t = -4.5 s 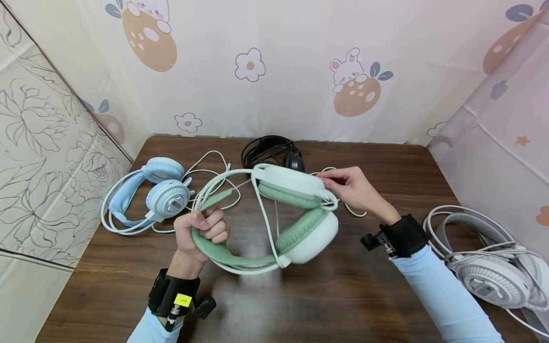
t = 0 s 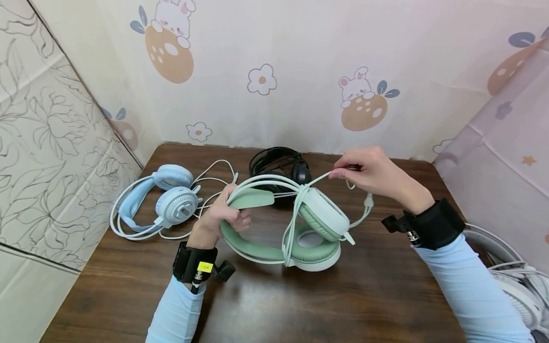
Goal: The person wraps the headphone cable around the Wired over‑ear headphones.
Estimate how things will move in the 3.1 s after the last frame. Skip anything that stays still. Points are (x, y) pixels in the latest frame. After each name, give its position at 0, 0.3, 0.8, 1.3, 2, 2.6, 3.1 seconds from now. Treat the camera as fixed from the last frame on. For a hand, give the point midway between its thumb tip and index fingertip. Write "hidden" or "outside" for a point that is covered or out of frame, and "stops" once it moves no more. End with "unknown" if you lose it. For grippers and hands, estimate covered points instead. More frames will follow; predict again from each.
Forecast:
green and white wired headphones: (290, 222) (288, 222) (272, 184) (253, 163) (271, 189) (286, 207) hidden
left hand: (253, 215) (244, 212) (212, 195) (209, 187) (237, 192) (257, 203) unknown
right hand: (343, 177) (355, 173) (356, 188) (326, 223) (317, 211) (336, 164) unknown

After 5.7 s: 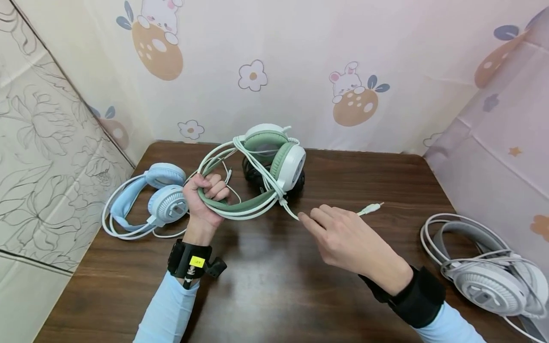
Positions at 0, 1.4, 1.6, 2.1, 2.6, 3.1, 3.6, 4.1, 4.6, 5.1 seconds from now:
green and white wired headphones: (255, 171) (281, 217) (282, 220) (290, 223) (342, 212) (386, 183) stops
light blue wired headphones: (148, 200) (148, 200) (148, 200) (148, 200) (148, 200) (149, 197) (191, 206) (266, 245) (319, 236) (300, 208)
left hand: (211, 187) (242, 215) (244, 217) (267, 211) (230, 232) (173, 216) (207, 231) (290, 283) (292, 245) (253, 213)
right hand: (320, 223) (307, 214) (307, 229) (327, 239) (368, 232) (400, 193) (328, 220) (308, 271) (357, 257) (341, 170)

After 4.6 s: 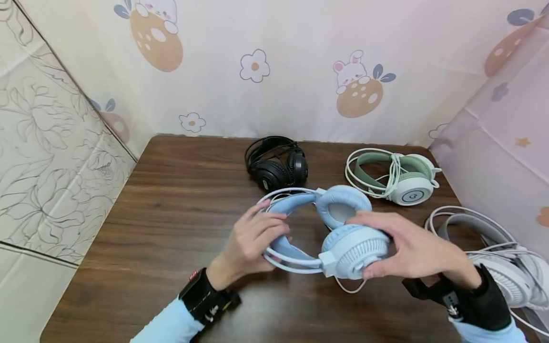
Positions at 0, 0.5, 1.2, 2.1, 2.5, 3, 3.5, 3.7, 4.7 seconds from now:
light blue wired headphones: (324, 232) (305, 203) (260, 187) (275, 193) (269, 162) (252, 162) (255, 165) (258, 173) (276, 209)
left hand: (295, 239) (256, 207) (229, 194) (232, 200) (224, 177) (210, 170) (213, 168) (218, 171) (256, 193)
right hand: (362, 252) (346, 164) (362, 200) (337, 182) (315, 194) (301, 214) (300, 222) (303, 224) (311, 229)

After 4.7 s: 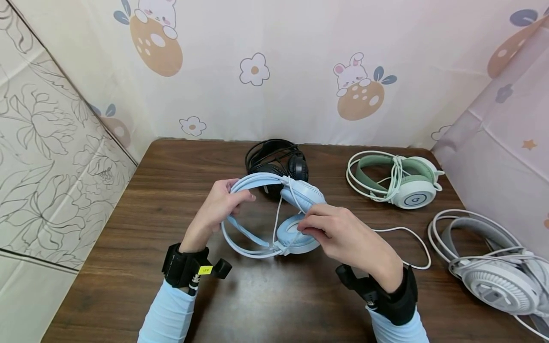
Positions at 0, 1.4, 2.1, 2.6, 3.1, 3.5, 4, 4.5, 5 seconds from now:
light blue wired headphones: (274, 215) (288, 248) (288, 224) (283, 193) (265, 164) (259, 160) (256, 165) (268, 185) (281, 213)
left hand: (256, 197) (267, 225) (236, 204) (229, 191) (220, 183) (217, 182) (214, 181) (229, 186) (254, 200)
right hand: (312, 234) (333, 206) (358, 184) (355, 185) (337, 197) (329, 207) (322, 219) (321, 226) (323, 231)

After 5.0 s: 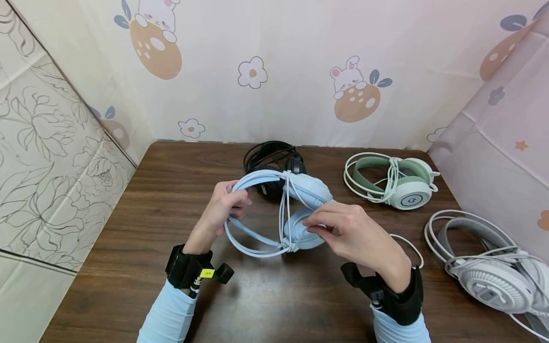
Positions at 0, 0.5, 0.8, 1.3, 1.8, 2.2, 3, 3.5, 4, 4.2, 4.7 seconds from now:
light blue wired headphones: (279, 212) (282, 223) (283, 229) (288, 241) (291, 253) (291, 258) (290, 244) (290, 221) (282, 196) (278, 184) (266, 167)
left hand: (252, 200) (260, 208) (262, 213) (268, 223) (269, 232) (254, 229) (237, 215) (234, 206) (228, 194) (227, 190) (221, 185)
right hand: (319, 230) (327, 228) (330, 226) (337, 217) (328, 214) (337, 215) (362, 197) (361, 191) (363, 191) (361, 191) (337, 210)

